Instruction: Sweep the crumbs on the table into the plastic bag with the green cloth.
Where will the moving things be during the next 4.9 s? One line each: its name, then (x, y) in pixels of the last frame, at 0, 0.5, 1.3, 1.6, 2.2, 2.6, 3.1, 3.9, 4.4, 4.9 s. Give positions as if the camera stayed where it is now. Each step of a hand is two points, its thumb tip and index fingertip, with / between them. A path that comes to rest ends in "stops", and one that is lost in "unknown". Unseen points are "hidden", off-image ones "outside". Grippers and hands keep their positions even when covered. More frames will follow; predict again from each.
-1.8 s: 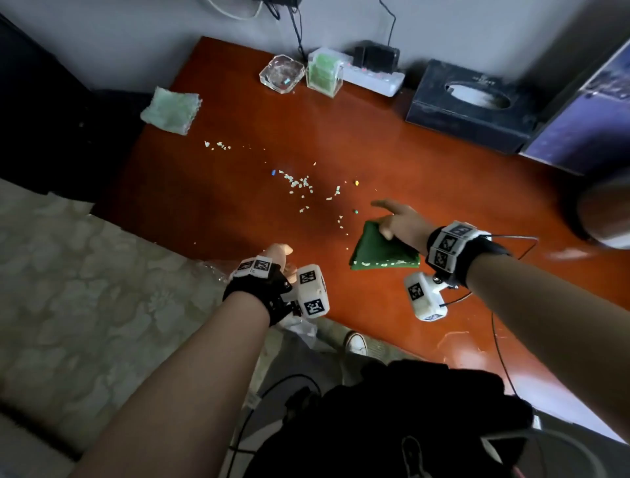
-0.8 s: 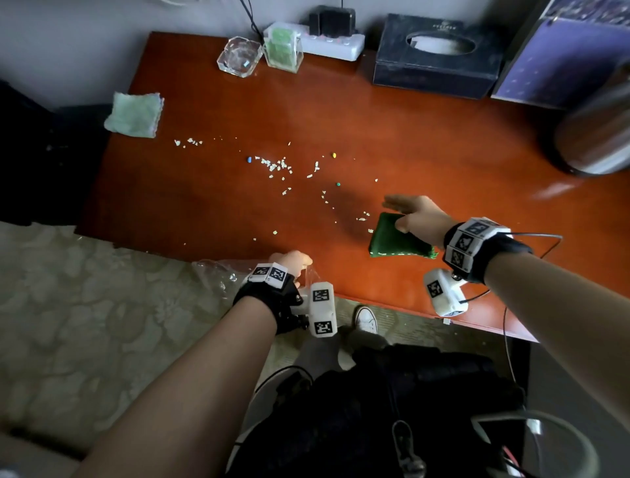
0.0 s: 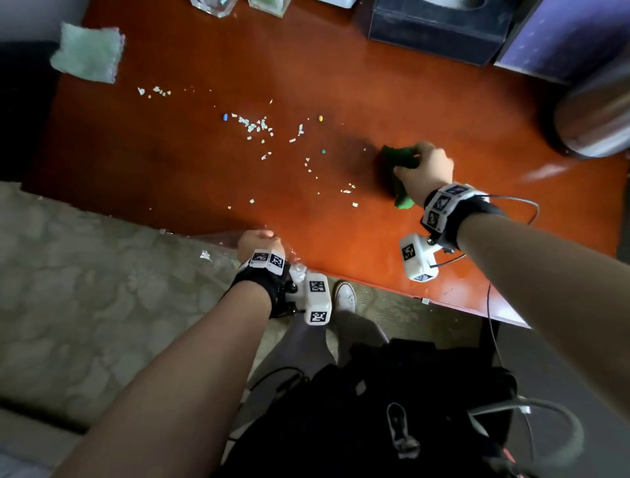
dark green cloth: (399, 169) (405, 166) (385, 166) (402, 173) (371, 217) (388, 182) (344, 244) (383, 156) (304, 246) (340, 219)
clear plastic bag: (228, 252) (260, 264) (310, 293) (327, 296) (347, 304) (350, 310) (352, 311) (349, 311) (339, 309) (342, 313)
left hand: (279, 243)/(276, 238) (297, 251)/(235, 245) (338, 273)/(283, 258) (319, 273)/(321, 265) (314, 265)/(328, 263) (312, 264)/(309, 258) (308, 263)/(333, 262) (284, 261)/(300, 261) (276, 262)/(302, 254) (269, 252)/(302, 253)
right hand: (400, 167)/(405, 155) (414, 162)/(421, 154) (389, 177)/(390, 167) (412, 171)/(409, 161) (381, 221)/(380, 212) (397, 173)/(395, 161) (350, 243)/(349, 236) (402, 146)/(401, 131) (315, 238)/(316, 233) (349, 200)/(351, 193)

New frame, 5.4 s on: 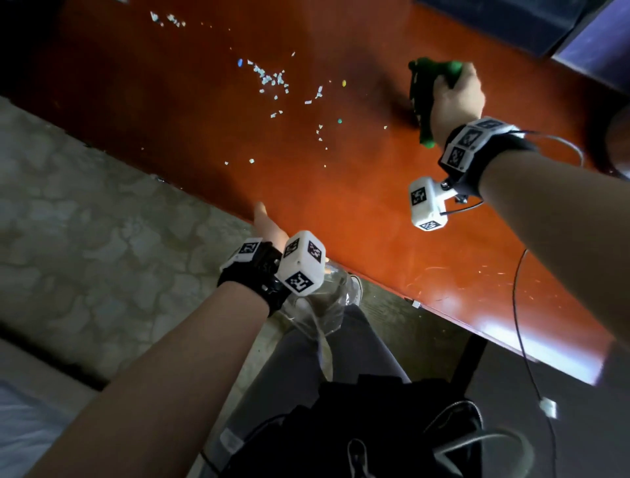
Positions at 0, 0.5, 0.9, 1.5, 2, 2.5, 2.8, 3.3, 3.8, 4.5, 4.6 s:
dark green cloth: (426, 94) (322, 148) (252, 215) (261, 221) (285, 215) (325, 136) (381, 91) (350, 70) (275, 145) (229, 206) (242, 193)
clear plastic bag: (320, 301) (305, 282) (292, 286) (290, 288) (284, 283) (263, 270) (256, 272) (271, 259) (265, 258) (265, 276) (266, 278)
left hand: (258, 192)/(280, 224) (236, 199)/(269, 217) (230, 211)/(268, 214) (226, 216)/(259, 219) (216, 195)/(251, 210) (197, 184)/(224, 206) (199, 171)/(227, 203) (198, 180)/(220, 197) (196, 192)/(218, 204) (189, 203)/(227, 204) (189, 202)/(226, 204)
right hand: (445, 77)/(449, 73) (332, 140)/(339, 136) (259, 203)/(263, 203) (271, 212)/(272, 204) (293, 196)/(292, 193) (324, 105)/(333, 102) (398, 64)/(392, 59) (340, 80)/(346, 72) (271, 166)/(264, 153) (239, 196)/(241, 186) (248, 181)/(254, 174)

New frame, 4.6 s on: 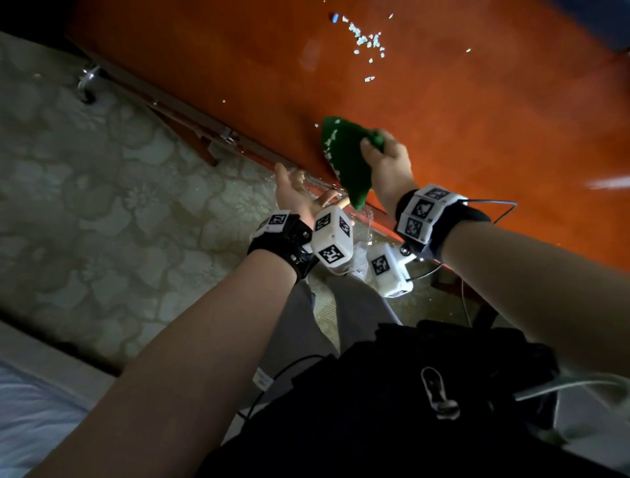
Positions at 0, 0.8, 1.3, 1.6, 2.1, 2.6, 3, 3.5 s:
dark green cloth: (348, 156) (436, 67) (398, 4) (377, 34) (306, 128) (309, 146) (361, 99) outside
clear plastic bag: (354, 246) (332, 224) (328, 219) (333, 218) (329, 218) (317, 229) (315, 214) (299, 215)
scattered crumbs: (367, 41) (367, 41) (367, 41) (359, 41) (339, 35) stops
left hand: (283, 162)/(312, 168) (263, 126)/(282, 155) (262, 129)/(283, 157) (262, 137)/(283, 148) (259, 144)/(290, 154) (253, 142)/(288, 156) (239, 108)/(271, 147) (230, 98)/(249, 138)
right hand: (362, 142)/(361, 137) (454, 48)/(454, 47) outside (375, 46)/(377, 37) (308, 144)/(301, 137) (327, 132)/(324, 129) (381, 78)/(377, 74) outside

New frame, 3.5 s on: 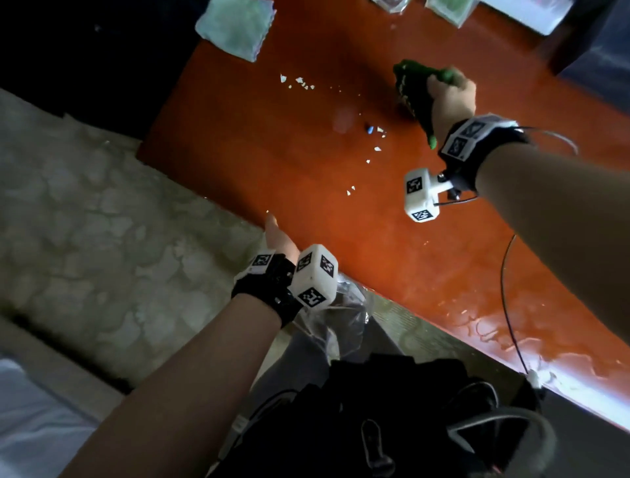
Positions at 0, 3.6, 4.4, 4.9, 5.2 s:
dark green cloth: (416, 93) (268, 226) (361, 267) (574, 176) (533, 145)
clear plastic bag: (337, 315) (316, 296) (321, 304) (352, 315) (369, 323)
left hand: (274, 213)/(289, 235) (240, 218)/(261, 226) (257, 214)/(279, 234) (299, 234)/(312, 254) unknown
right hand: (426, 82)/(426, 81) (272, 235)/(267, 234) (381, 253)/(374, 255) (594, 164)/(583, 162) (550, 140)/(548, 133)

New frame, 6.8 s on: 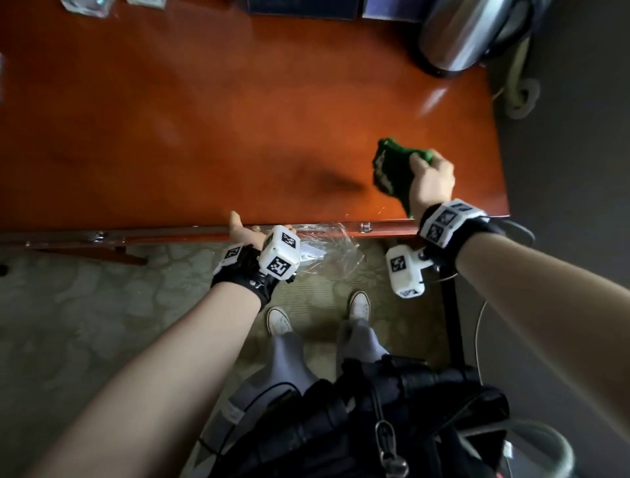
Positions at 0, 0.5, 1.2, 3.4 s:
dark green cloth: (395, 171) (433, 157) (404, 250) (419, 249)
clear plastic bag: (325, 251) (394, 260) (390, 270) (399, 267)
left hand: (236, 206)/(266, 225) (322, 212)/(344, 223) (331, 209)/(348, 222) (360, 246)/(356, 246)
right hand: (413, 158)/(410, 155) (434, 164)/(430, 162) (406, 229)/(403, 232) (428, 237)/(426, 244)

